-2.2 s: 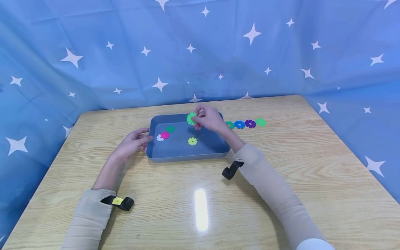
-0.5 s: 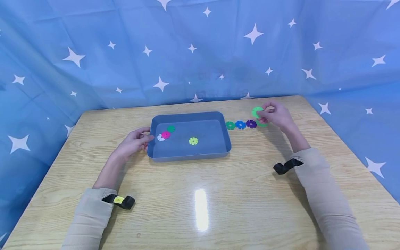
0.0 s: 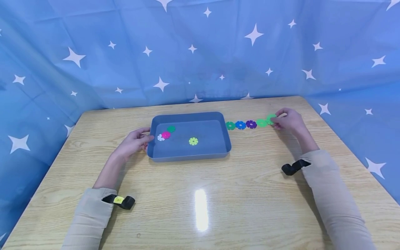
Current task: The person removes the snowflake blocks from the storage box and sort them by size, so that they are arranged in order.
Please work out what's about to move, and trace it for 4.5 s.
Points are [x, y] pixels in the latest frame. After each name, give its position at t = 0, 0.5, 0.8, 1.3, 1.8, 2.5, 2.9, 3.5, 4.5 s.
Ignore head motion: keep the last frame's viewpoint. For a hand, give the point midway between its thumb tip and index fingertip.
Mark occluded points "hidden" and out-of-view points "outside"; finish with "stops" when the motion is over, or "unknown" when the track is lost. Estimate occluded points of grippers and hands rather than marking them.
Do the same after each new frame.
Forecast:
right hand: [278, 118] [281, 120] [280, 121] [280, 119] [267, 112] [230, 113] [219, 118] [200, 133] [202, 137]

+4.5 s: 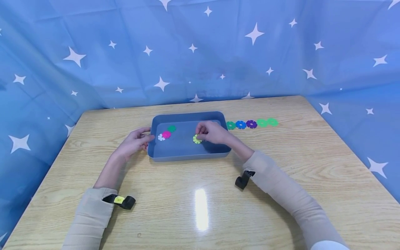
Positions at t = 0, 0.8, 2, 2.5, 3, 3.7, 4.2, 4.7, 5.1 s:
small yellow snowflake block: [197, 139] [218, 122] [274, 117] [282, 121] stops
right hand: [202, 136] [224, 121] [282, 116] [291, 121] [290, 121] [279, 114] [252, 110] [220, 110] [196, 120]

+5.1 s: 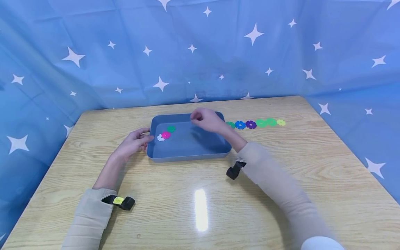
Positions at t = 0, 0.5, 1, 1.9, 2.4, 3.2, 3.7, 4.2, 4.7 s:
small dark green snowflake block: [171, 129] [171, 129] [171, 129] [180, 122] [198, 116] [236, 105] [251, 109] [274, 108] [291, 119]
right hand: [196, 120] [177, 126] [174, 130] [185, 124] [204, 117] [241, 104] [258, 108] [282, 107] [299, 117]

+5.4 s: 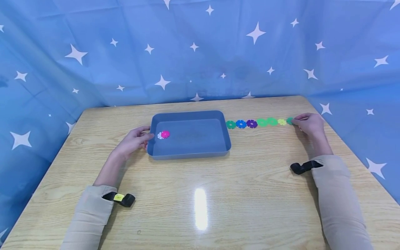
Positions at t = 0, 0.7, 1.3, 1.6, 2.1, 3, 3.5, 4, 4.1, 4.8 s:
small pink snowflake block: [165, 134] [165, 134] [165, 134] [165, 134] [165, 134] [165, 134] [166, 135] [169, 134] [171, 134] [192, 125]
right hand: [299, 120] [296, 114] [261, 111] [242, 112] [210, 120] [170, 132] [170, 135] [173, 133] [175, 132] [198, 122]

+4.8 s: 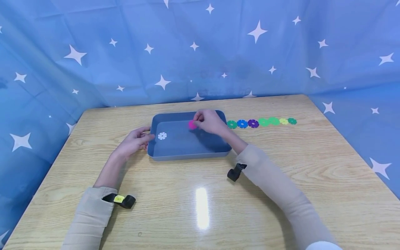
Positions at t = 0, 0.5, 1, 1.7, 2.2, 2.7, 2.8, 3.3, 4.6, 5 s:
small pink snowflake block: [193, 125] [215, 112] [241, 107] [282, 111] [300, 118] [300, 120] stops
right hand: [199, 122] [221, 110] [249, 105] [290, 109] [308, 114] [310, 119] [309, 119] [308, 116] [223, 114] [200, 120]

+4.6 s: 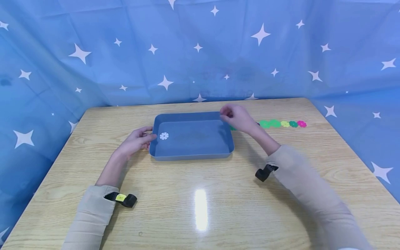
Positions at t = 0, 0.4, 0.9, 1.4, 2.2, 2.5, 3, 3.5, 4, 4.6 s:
small white snowflake block: [164, 136] [164, 136] [164, 136] [164, 136] [167, 137] [174, 132] [194, 118] [227, 111] [259, 110] hidden
right hand: [225, 115] [202, 121] [178, 130] [168, 134] [172, 137] [180, 132] [200, 118] [233, 111] [266, 110] unknown

